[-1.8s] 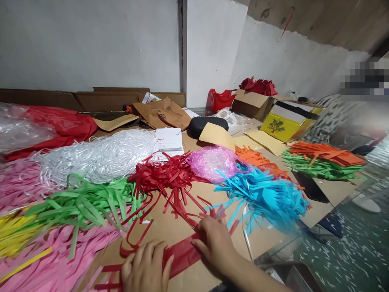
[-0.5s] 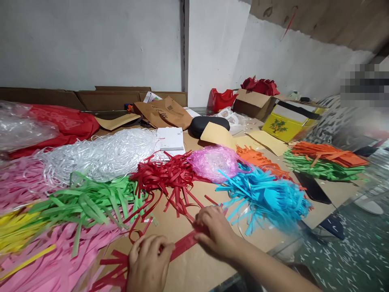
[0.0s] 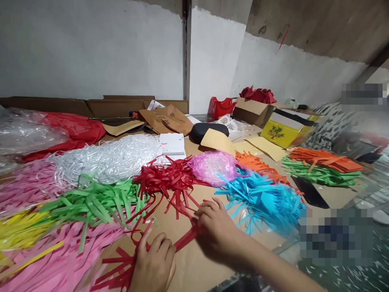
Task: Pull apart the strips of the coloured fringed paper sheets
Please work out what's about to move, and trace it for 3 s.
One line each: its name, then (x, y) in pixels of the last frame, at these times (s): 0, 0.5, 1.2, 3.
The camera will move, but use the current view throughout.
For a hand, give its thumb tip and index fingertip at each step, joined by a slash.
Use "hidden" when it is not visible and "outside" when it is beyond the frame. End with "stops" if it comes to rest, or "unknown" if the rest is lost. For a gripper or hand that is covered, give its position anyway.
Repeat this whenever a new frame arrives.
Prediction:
red fringed paper sheet: (184, 240) (181, 243) (183, 240) (176, 251)
left hand: (172, 249)/(174, 248) (165, 251)/(166, 253) (175, 248)/(176, 248) (159, 251)/(159, 256)
right hand: (195, 232)/(192, 229) (198, 231)/(199, 232) (195, 232)/(194, 234) (196, 242)/(194, 241)

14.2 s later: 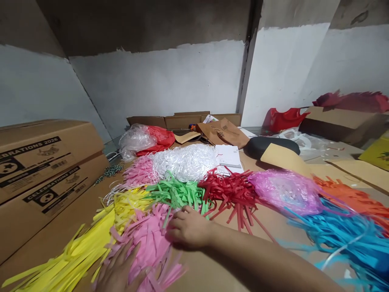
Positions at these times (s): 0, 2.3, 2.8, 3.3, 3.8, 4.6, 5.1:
pink fringed paper sheet: (148, 243) (262, 264) (252, 258) (257, 257) (253, 255) (262, 249) (252, 247)
right hand: (170, 239)/(173, 234) (265, 253)/(261, 232) (284, 280)/(275, 274) (274, 270)/(269, 274) (264, 251)/(266, 255) (278, 250)/(270, 235) (260, 244)/(263, 246)

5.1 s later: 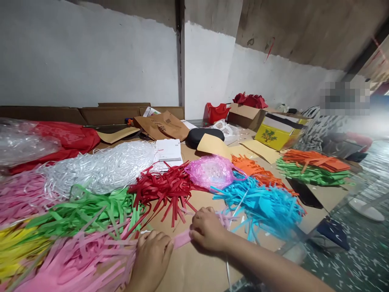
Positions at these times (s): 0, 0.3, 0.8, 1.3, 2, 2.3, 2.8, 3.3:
left hand: (170, 239)/(170, 249) (169, 239)/(168, 251) (173, 244)/(177, 241) (168, 245)/(168, 246) (166, 245)/(167, 247) (167, 248)/(179, 242) (176, 239)/(177, 238) (164, 243)/(165, 248)
right hand: (191, 232)/(194, 232) (190, 229)/(194, 230) (189, 232)/(187, 231) (193, 228)/(194, 228) (194, 225)/(194, 224) (190, 231)/(189, 229) (184, 236)/(184, 232) (190, 230)/(191, 228)

